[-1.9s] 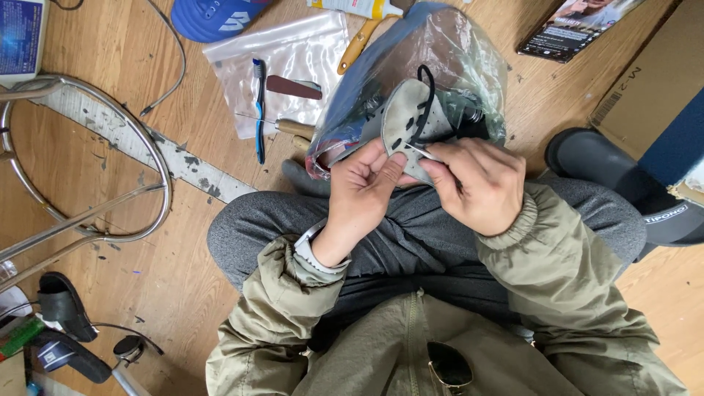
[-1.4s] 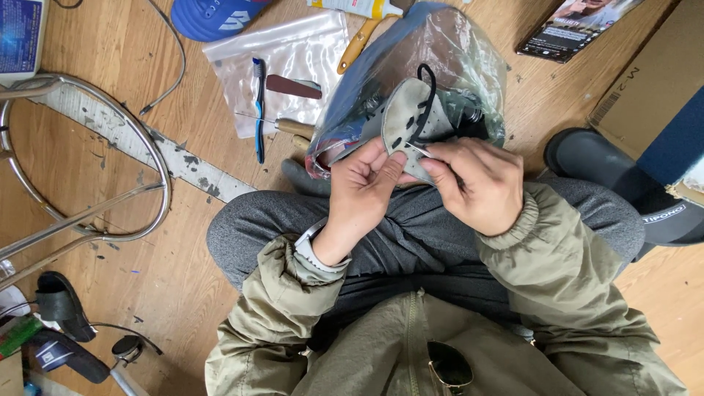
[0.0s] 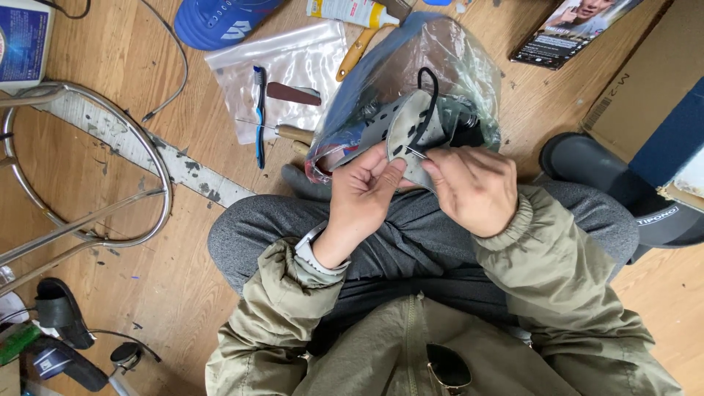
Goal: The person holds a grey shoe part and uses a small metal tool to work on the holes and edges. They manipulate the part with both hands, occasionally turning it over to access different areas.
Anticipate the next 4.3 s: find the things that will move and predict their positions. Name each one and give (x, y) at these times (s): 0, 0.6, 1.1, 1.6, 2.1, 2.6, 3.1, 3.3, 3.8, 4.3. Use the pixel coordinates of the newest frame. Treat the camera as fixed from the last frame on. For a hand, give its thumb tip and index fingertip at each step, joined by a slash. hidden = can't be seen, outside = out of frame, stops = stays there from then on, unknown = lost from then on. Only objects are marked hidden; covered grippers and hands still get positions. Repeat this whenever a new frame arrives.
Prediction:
grey perforated insoles with black lace: (414, 130) (399, 122) (395, 122) (396, 121) (404, 124) (407, 128) (408, 127) (407, 128) (407, 128) (399, 121)
left hand: (404, 162)/(408, 140) (388, 156)/(393, 136) (386, 155)/(391, 135) (387, 155)/(392, 135) (395, 158)/(399, 137) (398, 160)/(405, 139) (396, 158)/(402, 139) (399, 158)/(403, 138) (397, 158)/(403, 138) (390, 153)/(397, 138)
right hand: (428, 158)/(427, 155) (426, 161)/(413, 144) (427, 159)/(414, 145) (426, 160)/(416, 141) (424, 157)/(417, 138) (426, 159)/(420, 144) (420, 158)/(417, 146) (425, 158)/(415, 151) (425, 159)/(413, 148) (423, 160)/(418, 143)

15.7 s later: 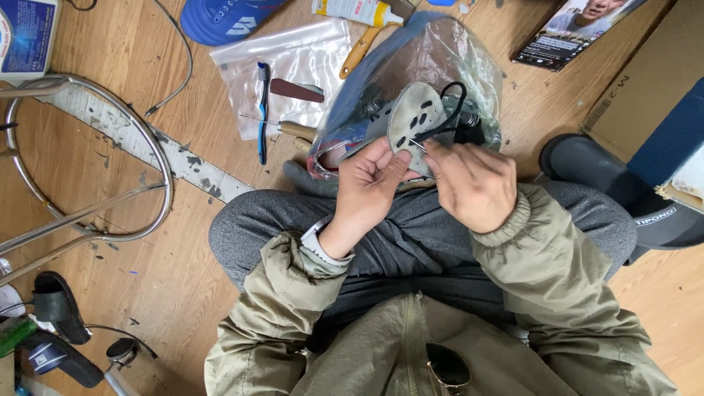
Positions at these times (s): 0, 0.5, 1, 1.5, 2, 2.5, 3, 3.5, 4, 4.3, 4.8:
grey perforated insoles with black lace: (417, 124) (414, 123) (427, 185) (432, 220) (436, 218) (430, 198) (425, 196) (423, 188) (421, 183) stops
small metal tweezers: (420, 145) (425, 152) (454, 238) (457, 286) (453, 275) (437, 243) (433, 231) (423, 224) (437, 238) (436, 234) (434, 232)
left hand: (405, 154)/(411, 135) (404, 155)/(409, 135) (412, 215)/(414, 189) (414, 252)/(416, 225) (422, 252)/(424, 225) (418, 237)/(420, 209) (416, 229)/(418, 203) (409, 223)/(412, 199) (408, 216)/(412, 192) stops
right hand: (432, 153)/(423, 143) (437, 163)/(425, 148) (461, 238)/(443, 227) (468, 292)/(445, 276) (465, 280)/(438, 262) (451, 250)/(441, 237) (447, 240)/(431, 228) (441, 239)/(427, 221) (449, 247)/(424, 225) (447, 243)/(423, 221) (444, 240)/(421, 216)

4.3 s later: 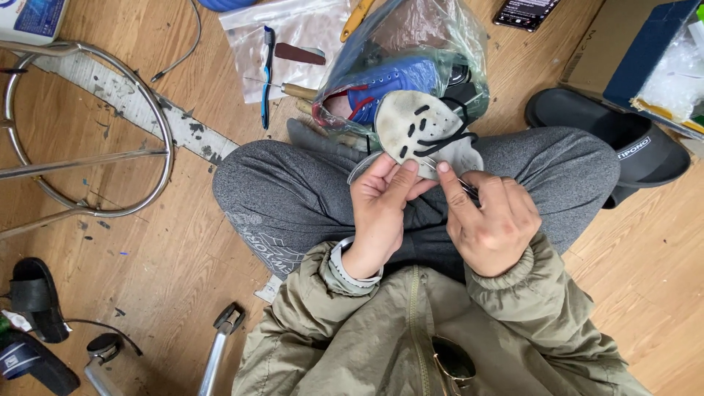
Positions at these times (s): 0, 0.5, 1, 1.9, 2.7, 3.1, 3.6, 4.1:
grey perforated insoles with black lace: (421, 133) (424, 134) (431, 136) (435, 141) (434, 139) (434, 140) (423, 153) (403, 155)
small metal tweezers: (449, 177) (446, 175) (433, 163) (440, 168) (441, 169) (454, 170) (524, 148) (548, 138)
left hand: (411, 162)/(414, 142) (413, 167)/(415, 145) (418, 170)/(419, 146) (421, 173)/(421, 149) (422, 170)/(423, 148) (421, 171)/(423, 149) (396, 166)/(396, 144) (373, 157)/(371, 133)
right hand: (461, 184)/(435, 166) (457, 182)/(434, 160) (452, 182)/(435, 153) (456, 177)/(440, 157) (443, 176)/(444, 158) (460, 179)/(446, 170) (520, 154)/(529, 126) (542, 152)/(541, 125)

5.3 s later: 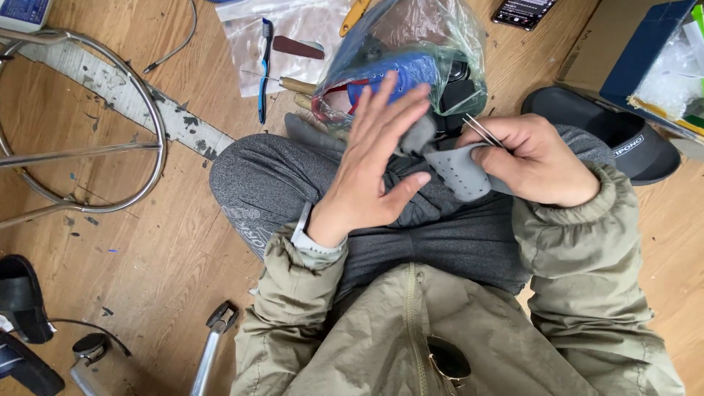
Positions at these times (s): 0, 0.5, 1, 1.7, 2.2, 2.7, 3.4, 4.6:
grey perforated insoles with black lace: (453, 165) (479, 155) (475, 162) (431, 175) (422, 181) (421, 185) (398, 137) (413, 148)
small metal tweezers: (484, 132) (501, 207) (508, 196) (460, 164) (443, 171) (444, 176) (489, 148) (427, 159)
left hand: (439, 175)/(430, 103) (428, 160)/(434, 153) (432, 188)/(416, 186) (421, 169)/(423, 147) (410, 177)/(415, 152) (411, 179)/(420, 163) (396, 160)/(331, 107) (414, 179)/(397, 145)
right hand: (485, 159)/(463, 158) (494, 184)/(489, 167) (510, 172)/(510, 148) (472, 171)/(462, 159) (468, 171)/(457, 163) (473, 167)/(456, 166) (455, 164)/(465, 136) (440, 166)/(438, 151)

